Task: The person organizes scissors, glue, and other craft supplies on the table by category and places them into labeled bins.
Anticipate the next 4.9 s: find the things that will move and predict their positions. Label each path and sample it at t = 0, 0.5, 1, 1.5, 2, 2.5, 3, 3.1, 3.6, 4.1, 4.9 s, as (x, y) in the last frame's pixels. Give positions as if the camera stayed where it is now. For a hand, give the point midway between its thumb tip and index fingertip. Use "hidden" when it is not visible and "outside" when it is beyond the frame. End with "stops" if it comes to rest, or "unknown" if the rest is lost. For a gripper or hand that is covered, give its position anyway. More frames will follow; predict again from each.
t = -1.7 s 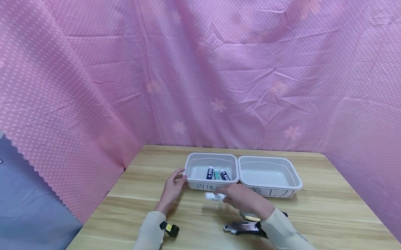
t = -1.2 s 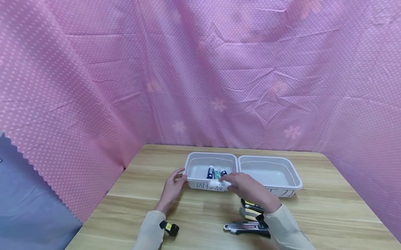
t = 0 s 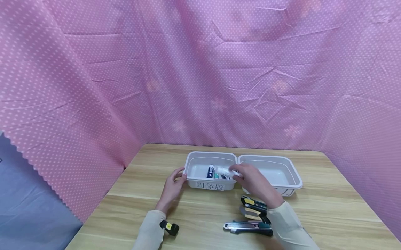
right hand: (227, 175) (228, 175) (228, 176) (227, 177) (229, 175) (230, 177) (231, 181) (231, 185) (233, 201) (239, 216) (243, 226)

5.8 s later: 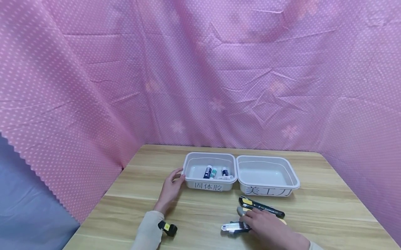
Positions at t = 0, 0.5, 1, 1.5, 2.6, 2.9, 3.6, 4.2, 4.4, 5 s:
silver and black utility knife: (246, 227) (249, 203) (253, 184) (256, 173) (261, 166) (262, 168) (263, 171) (263, 173) (263, 174) (265, 183)
right hand: (241, 225) (244, 201) (250, 184) (251, 174) (257, 167) (259, 169) (260, 172) stops

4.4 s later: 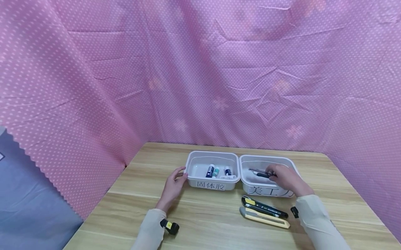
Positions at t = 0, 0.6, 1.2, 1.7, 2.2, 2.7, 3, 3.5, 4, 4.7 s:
silver and black utility knife: (267, 174) (268, 183) stops
right hand: (264, 175) (264, 172) (265, 171) (263, 174) (259, 178) (257, 185) (256, 190) (256, 199) (257, 205) (255, 205)

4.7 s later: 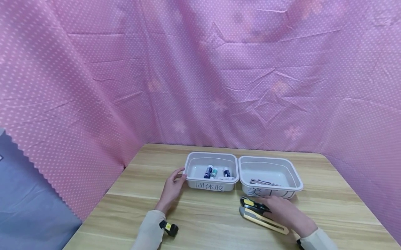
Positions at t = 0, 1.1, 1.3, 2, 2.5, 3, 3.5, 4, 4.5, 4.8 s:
black utility knife with yellow label: (263, 208) (260, 202) (260, 200) (255, 186) (257, 175) (262, 169) (267, 170) (268, 173) (266, 175) (267, 176)
right hand: (254, 206) (254, 202) (253, 199) (252, 186) (254, 176) (259, 169) (264, 170) (265, 174) stops

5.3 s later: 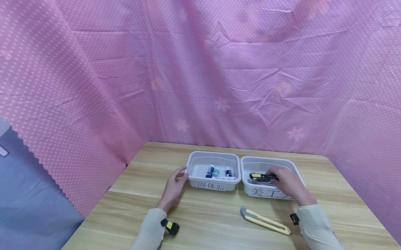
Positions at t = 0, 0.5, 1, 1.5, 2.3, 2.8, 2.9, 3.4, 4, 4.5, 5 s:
yellow utility knife with gray tip: (265, 221) (265, 221) (265, 221) (265, 221) (265, 221) (265, 221) (265, 221) (266, 220) (263, 222) (257, 216) (255, 205)
right hand: (265, 178) (265, 174) (263, 174) (264, 181) (261, 206) (259, 218) (258, 220) (259, 224) (258, 223) (252, 217) (250, 207)

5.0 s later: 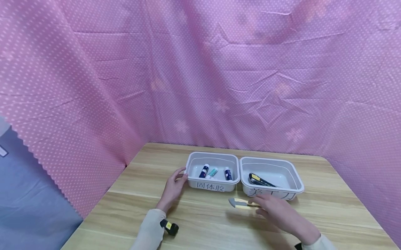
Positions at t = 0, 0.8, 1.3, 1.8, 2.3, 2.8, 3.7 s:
yellow utility knife with gray tip: (253, 206) (252, 190) (253, 180) (257, 176) (260, 171) (263, 171) (265, 173)
right hand: (248, 207) (249, 192) (252, 183) (254, 178) (257, 174) (261, 174) (262, 176)

